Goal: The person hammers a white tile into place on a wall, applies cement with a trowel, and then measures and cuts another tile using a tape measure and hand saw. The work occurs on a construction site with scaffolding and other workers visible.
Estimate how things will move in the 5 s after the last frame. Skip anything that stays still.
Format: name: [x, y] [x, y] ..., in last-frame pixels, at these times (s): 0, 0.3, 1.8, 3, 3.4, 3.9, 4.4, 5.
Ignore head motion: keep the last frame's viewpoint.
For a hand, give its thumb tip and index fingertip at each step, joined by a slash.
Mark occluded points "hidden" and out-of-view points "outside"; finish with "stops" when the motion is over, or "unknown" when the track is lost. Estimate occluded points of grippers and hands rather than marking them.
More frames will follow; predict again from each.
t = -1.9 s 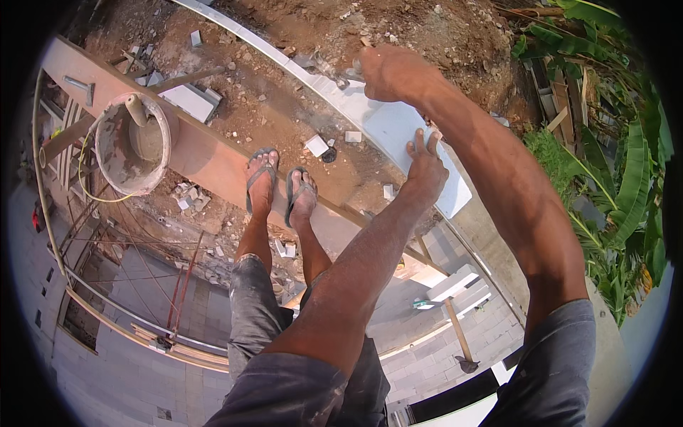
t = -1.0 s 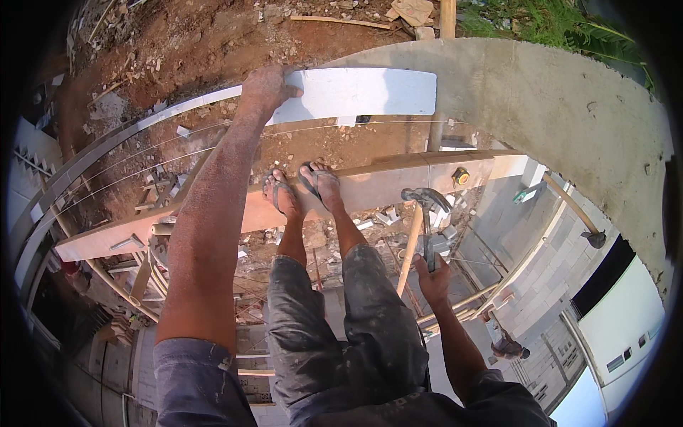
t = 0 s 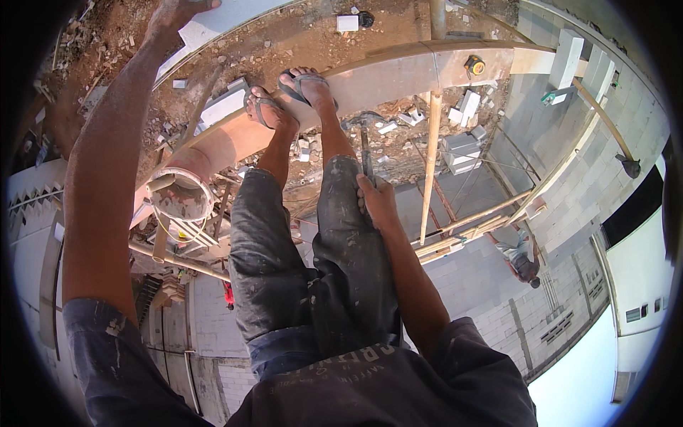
claw hammer: [366, 147] [356, 133] [347, 119] outside [316, 8] [303, 10] outside outside
left hand: [189, 15]/[187, 3] [195, 11]/outside [218, 23]/outside [216, 25]/outside [217, 25]/outside [219, 22]/outside [214, 25]/outside [219, 27]/outside
right hand: [357, 175]/[358, 193] [350, 158]/[349, 170] [341, 158]/[341, 162] [323, 40]/[335, 42] [327, 48]/[344, 48] [325, 42]/[349, 47] [335, 35]/[351, 43] [341, 38]/[357, 50]

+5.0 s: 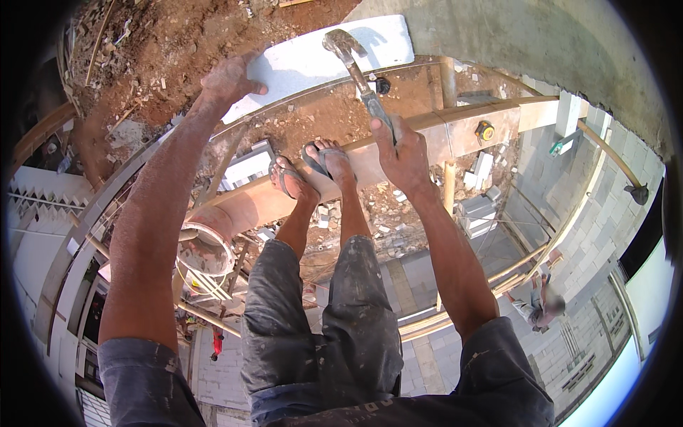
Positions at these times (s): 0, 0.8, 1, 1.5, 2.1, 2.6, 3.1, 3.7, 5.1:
claw hammer: [359, 77] [341, 85] [353, 85] [367, 73] [170, 70] [202, 93] [254, 13] [423, 271] [399, 246]
left hand: [261, 91]/[258, 53] [260, 91]/[258, 52] [260, 90]/[259, 52] [261, 91]/[261, 51] [287, 54]/[276, 37] [303, 37]/[294, 23] [291, 66]/[283, 34] [266, 84]/[243, 95] [256, 91]/[236, 101]
right hand: [372, 123]/[385, 133] [354, 129]/[367, 135] [364, 127]/[373, 130] [380, 116]/[394, 122] [201, 62]/[199, 44] [209, 85]/[214, 78] [278, 81]/[301, 48] [418, 303]/[439, 285] [393, 286]/[418, 258]

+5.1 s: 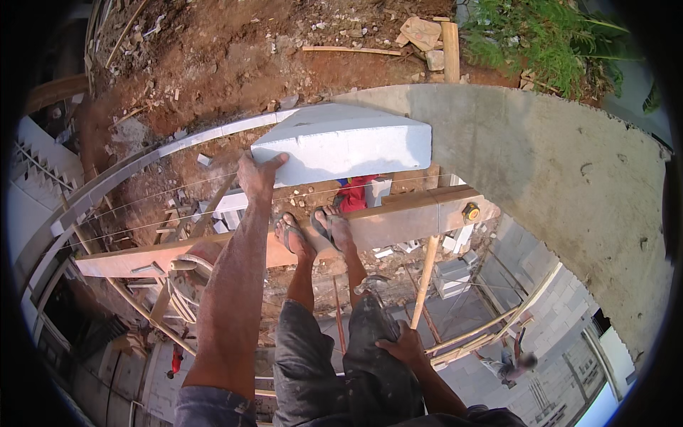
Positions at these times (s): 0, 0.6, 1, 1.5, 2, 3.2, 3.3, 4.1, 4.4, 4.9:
claw hammer: [384, 310] [380, 304] [377, 305] [376, 301] [374, 298] [394, 295] [398, 290] [241, 161] [205, 152] [212, 150]
left hand: [284, 157]/[262, 159] [283, 159]/[259, 155] [288, 159]/[263, 156] [285, 159]/[260, 155] [283, 158]/[259, 156] [310, 156]/[283, 133] [325, 160]/[302, 135] [382, 117]/[371, 101] [398, 131]/[389, 113] [395, 137]/[383, 117]
right hand: [376, 343]/[399, 321] [373, 341]/[397, 319] [370, 341]/[393, 319] [368, 339]/[392, 316] [365, 337]/[391, 315] [386, 324]/[399, 312] [391, 322]/[402, 309] [271, 159]/[274, 151] [240, 157]/[234, 142] [238, 154]/[236, 137]

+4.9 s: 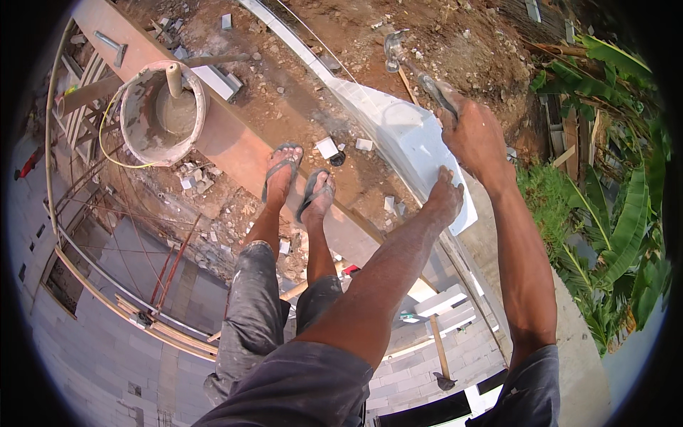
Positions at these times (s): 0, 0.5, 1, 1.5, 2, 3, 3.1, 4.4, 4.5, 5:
claw hammer: [422, 77] [408, 90] [460, 81] [241, 210] [269, 200] [260, 198] [261, 200] [233, 240] [237, 237] [236, 226]
trowel with wooden handle: [175, 91] [175, 91] [175, 91] [175, 91] [180, 83] [189, 117] [190, 116] [437, 251] [439, 248] [437, 243]
left hand: [454, 200]/[456, 182] [457, 201]/[459, 186] [445, 222]/[448, 201] [244, 191]/[258, 189] [274, 189]/[284, 179] [261, 183]/[269, 190] [259, 184]/[266, 192] [228, 273]/[220, 253] [225, 262]/[216, 244] [224, 246]/[221, 226]
right hand: [446, 116]/[447, 102] [434, 123]/[437, 110] [459, 145]/[458, 126] [279, 179]/[278, 171] [184, 95]/[188, 88] [216, 117]/[216, 100] [218, 118]/[215, 101] [412, 259]/[417, 258] [413, 248]/[416, 250] [413, 240]/[414, 244]

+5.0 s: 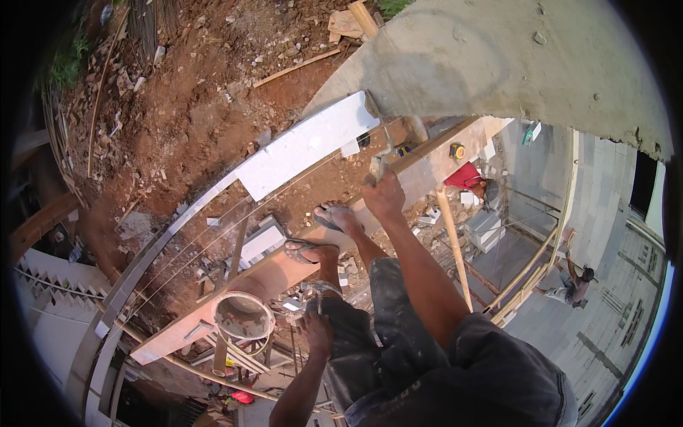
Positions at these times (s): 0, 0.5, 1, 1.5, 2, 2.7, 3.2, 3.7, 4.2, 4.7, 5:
claw hammer: [319, 302] [315, 304] [315, 305] [314, 306] [314, 301] [312, 301] [308, 301] [308, 303] [305, 302] [285, 223] [278, 189]
trowel with wooden handle: [384, 144] [343, 157] [314, 153] [332, 136] [339, 136] [333, 145] [328, 137] [321, 149] [336, 176] [394, 199] [376, 174]
left hand: [326, 317]/[314, 311] [322, 318]/[311, 312] [318, 326]/[306, 313] [320, 316]/[309, 313] [318, 316]/[308, 314] [315, 315]/[306, 314] [311, 315]/[302, 311] [312, 316]/[302, 310] [307, 316]/[298, 316] [281, 237]/[273, 234] [273, 200]/[272, 191]
right hand: [369, 177]/[383, 167] [306, 179]/[324, 172] [305, 154]/[294, 155] [330, 139]/[316, 143] [343, 139]/[329, 144] [336, 146]/[321, 150] [323, 142]/[312, 147] [316, 150]/[302, 152] [341, 201]/[325, 203] [394, 201]/[383, 204] [383, 170]/[371, 175]

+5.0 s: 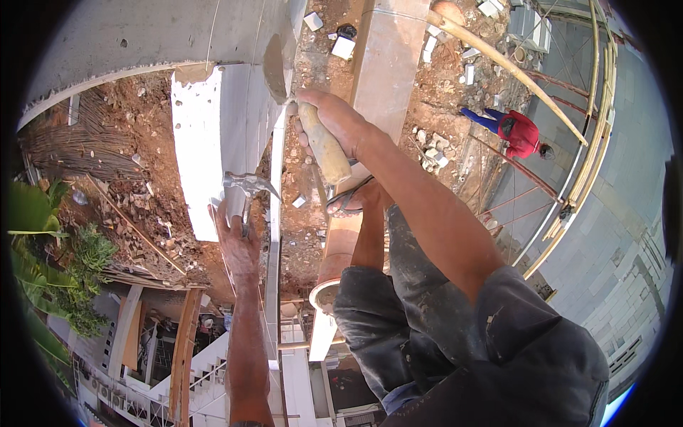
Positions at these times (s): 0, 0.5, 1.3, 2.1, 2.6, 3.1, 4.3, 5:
claw hammer: [245, 206] [247, 210] [249, 211] [259, 216] [264, 211] hidden [265, 211] [269, 207]
trowel with wooden handle: [297, 107] [301, 123] [284, 69] [287, 124] [272, 125] [250, 139] [398, 121] [414, 139]
left hand: [250, 220]/[242, 214] [248, 235]/[243, 228] [250, 233]/[244, 224] [249, 237]/[250, 234] [252, 236]/[250, 232] [252, 232]/[251, 216] [250, 234]/[253, 226] [253, 235]/[255, 226]
right hand: [299, 95]/[295, 112] [303, 119]/[307, 133] [298, 97]/[311, 94] [301, 177]/[301, 150] [277, 132]/[273, 148] [243, 205]/[260, 177] [409, 173]/[412, 144] [411, 176]/[418, 165]

